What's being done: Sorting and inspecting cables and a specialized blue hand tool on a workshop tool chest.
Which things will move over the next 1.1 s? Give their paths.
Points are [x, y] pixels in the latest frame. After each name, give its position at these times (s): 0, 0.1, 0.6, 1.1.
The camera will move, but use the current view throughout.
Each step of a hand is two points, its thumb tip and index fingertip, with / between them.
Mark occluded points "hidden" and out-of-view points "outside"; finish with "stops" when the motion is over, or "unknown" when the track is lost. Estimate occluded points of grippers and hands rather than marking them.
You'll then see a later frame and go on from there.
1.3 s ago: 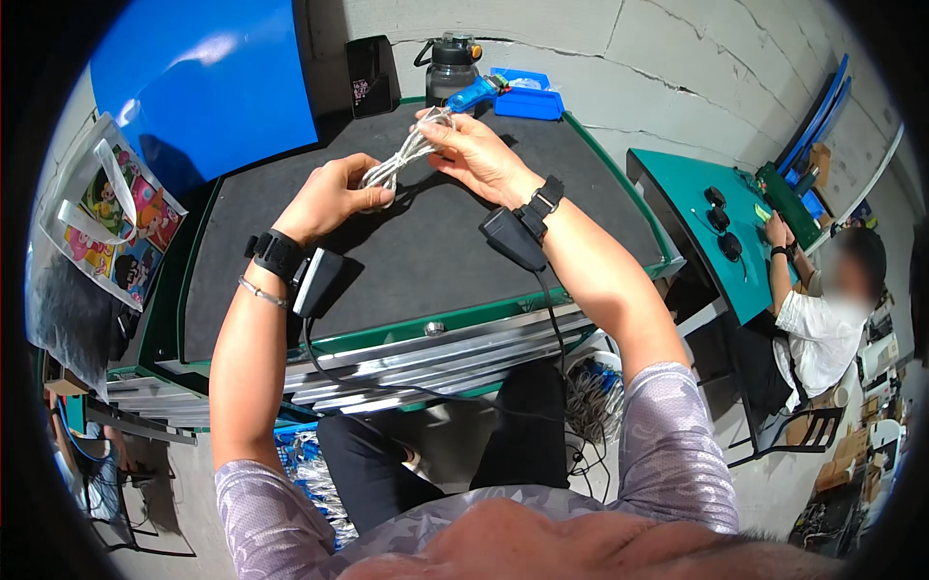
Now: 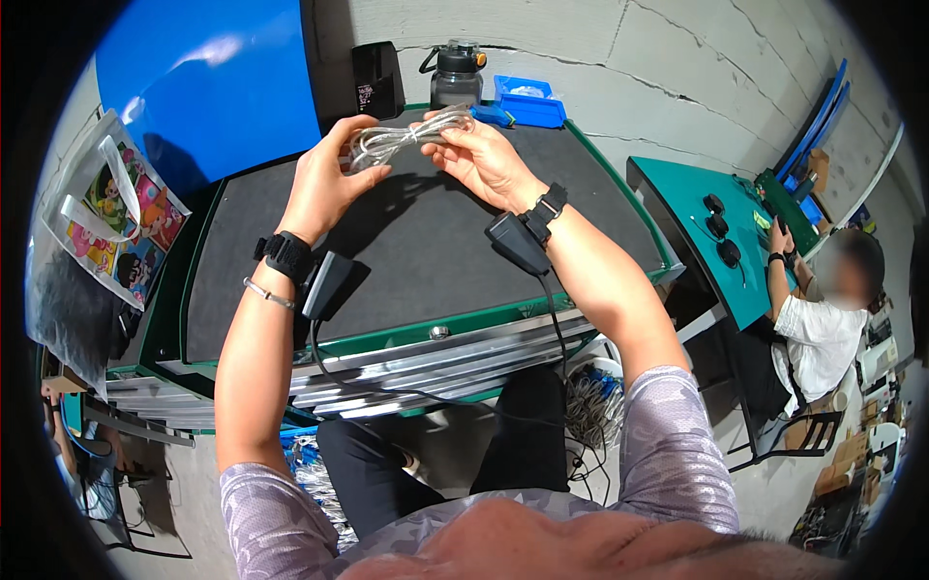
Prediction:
left hand: [386, 170]/[373, 126] [386, 172]/[380, 126] [373, 143]/[373, 116] [366, 131]/[383, 132]

